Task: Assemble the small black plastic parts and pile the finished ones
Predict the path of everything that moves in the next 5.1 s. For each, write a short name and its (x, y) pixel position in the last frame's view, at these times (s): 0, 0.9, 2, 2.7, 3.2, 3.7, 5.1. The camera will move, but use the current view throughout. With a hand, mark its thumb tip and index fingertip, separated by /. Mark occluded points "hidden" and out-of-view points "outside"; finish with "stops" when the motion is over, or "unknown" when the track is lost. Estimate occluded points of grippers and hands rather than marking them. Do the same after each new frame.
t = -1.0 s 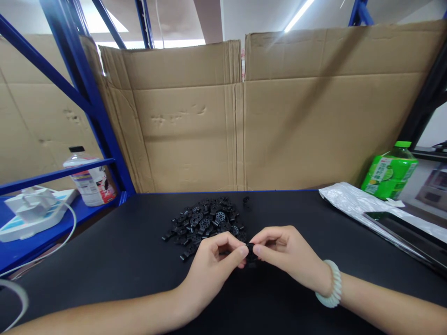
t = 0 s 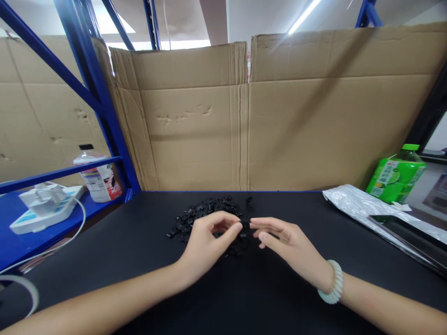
small round black plastic part: (249, 201) (250, 199) (256, 251) (254, 256) hidden hidden hidden
left hand: (241, 225)/(242, 227) (258, 280)/(274, 269) (254, 244)/(253, 251) (253, 242)/(250, 253) (231, 213)/(234, 213) (237, 220)/(242, 212) (211, 233)/(207, 197)
right hand: (259, 235)/(250, 224) (251, 199)/(249, 191) (255, 240)/(254, 244) (255, 246)/(252, 249) outside unknown

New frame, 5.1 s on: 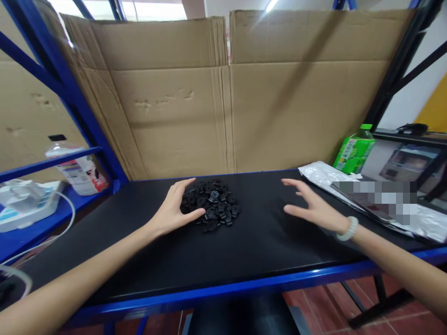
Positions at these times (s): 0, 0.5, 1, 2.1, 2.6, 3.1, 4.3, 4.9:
pile of small black plastic parts: (212, 204) (208, 205) (204, 205) (209, 202) (209, 191) stops
small round black plastic part: hidden hidden hidden hidden hidden (241, 202) (248, 221) (242, 217)
left hand: (203, 208)/(197, 180) (191, 237)/(192, 185) (194, 232)/(201, 184) (260, 276)/(264, 231) (252, 258)/(258, 228) (249, 243)/(262, 229) (250, 230)/(251, 221) (245, 227)/(248, 216)
right hand: (288, 206)/(284, 181) (229, 237)/(224, 185) (217, 234)/(211, 184) (214, 176)/(215, 173) (233, 192)/(229, 189) (241, 208)/(241, 202) (248, 212)/(244, 216) (244, 209)/(237, 213)

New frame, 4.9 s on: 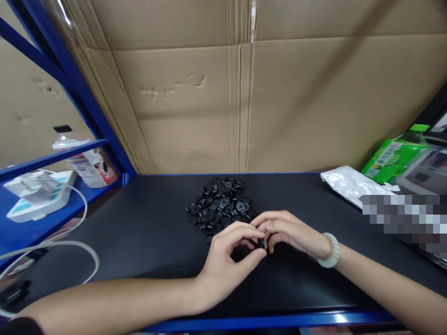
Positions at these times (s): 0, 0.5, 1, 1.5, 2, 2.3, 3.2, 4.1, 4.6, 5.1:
small round black plastic part: (261, 244) (265, 251) (265, 243) (275, 189) (271, 189) stops
small round black plastic part: hidden hidden hidden hidden (254, 212) (256, 211) (261, 242) (261, 252) (260, 239) hidden
left hand: (263, 254)/(268, 241) (264, 258)/(275, 250) (251, 245)/(257, 237) (255, 257)/(268, 252) (256, 263)/(269, 261) (258, 255)/(267, 253) (262, 249)/(271, 239) (263, 259)/(277, 254) (252, 235)/(255, 231) (260, 260)/(272, 250)
right hand: (261, 229)/(252, 231) (267, 261)/(251, 251) (267, 257)/(250, 240) (278, 199)/(271, 188) (256, 218)/(250, 209) (258, 216)/(256, 207) (263, 245)/(248, 226) (267, 258)/(252, 251) (267, 255)/(244, 233) (277, 205)/(263, 192)

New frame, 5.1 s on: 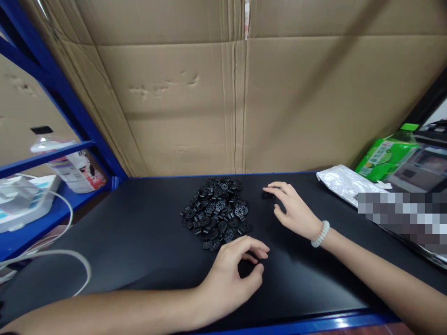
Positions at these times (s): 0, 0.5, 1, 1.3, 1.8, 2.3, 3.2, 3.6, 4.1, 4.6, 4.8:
small round black plastic part: hidden (254, 233) (258, 237) (255, 238) (257, 243) (265, 252) (259, 238) hidden hidden hidden hidden
small round black plastic part: hidden hidden hidden hidden hidden hidden hidden hidden (257, 225) (249, 226) (252, 233)
left hand: (258, 267)/(272, 256) (259, 271)/(273, 270) (261, 250)/(251, 239) (260, 247)/(251, 232) (258, 249)/(265, 237) (264, 259)/(277, 246) (248, 231)/(246, 233) (257, 259)/(265, 254) (257, 263)/(267, 260) (248, 240)/(244, 224) (253, 242)/(249, 228)
right hand: (275, 207)/(261, 194) (263, 237)/(252, 230) (259, 245)/(250, 232) (259, 248)/(250, 215) (264, 250)/(249, 238) (271, 261)/(252, 248) (266, 252)/(248, 229) (276, 213)/(261, 197) (261, 227)/(262, 226) (256, 231)/(256, 228) (256, 239)/(255, 234)

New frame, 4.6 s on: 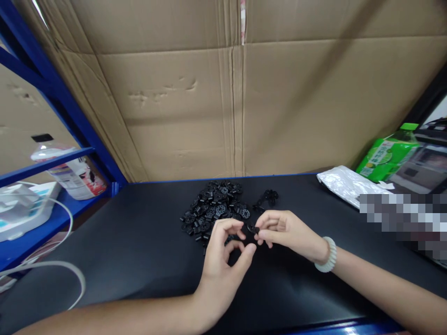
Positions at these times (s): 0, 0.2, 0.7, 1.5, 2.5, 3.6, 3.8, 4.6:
small round black plastic part: (250, 231) (253, 238) (260, 250) (264, 259) (272, 197) hidden hidden hidden
small round black plastic part: hidden hidden hidden hidden hidden hidden (261, 230) (259, 252)
left hand: (249, 245)/(245, 229) (255, 247)/(250, 233) (260, 256)/(264, 246) (265, 267)/(275, 256) (253, 251)/(260, 236) (255, 266)/(267, 256) (253, 255)/(263, 244) (264, 261)/(266, 248)
right hand: (257, 236)/(258, 233) (258, 245)/(256, 240) (265, 260)/(251, 241) (277, 271)/(258, 263) (280, 211)/(272, 199) (265, 234)/(252, 233) (263, 237)/(256, 232) (267, 262)/(249, 247)

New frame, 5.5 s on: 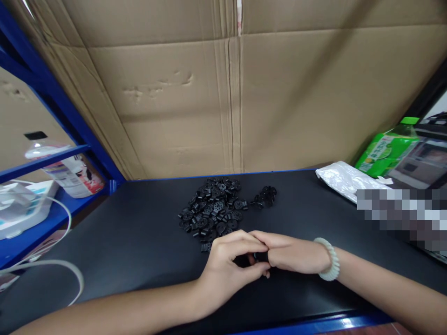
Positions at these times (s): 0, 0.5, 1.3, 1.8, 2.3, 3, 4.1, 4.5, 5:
small round black plastic part: (261, 257) (260, 257) (262, 251) (260, 226) hidden hidden hidden hidden hidden
small round black plastic part: hidden hidden hidden hidden hidden hidden (253, 246) (260, 254) (262, 260)
left hand: (267, 266)/(273, 254) (261, 262)/(269, 258) (255, 248)/(261, 246) (241, 235)/(246, 226) (259, 275)/(276, 268) (261, 283)/(277, 276) (257, 255)/(255, 242) (264, 264)/(268, 250) (269, 269)/(272, 256)
right hand: (270, 266)/(257, 260) (268, 263)/(255, 258) (266, 263)/(250, 248) (272, 233)/(255, 216) (274, 195)/(265, 185) (256, 212)/(239, 204) (259, 255)/(250, 231) (267, 268)/(247, 249) (271, 273)/(253, 257)

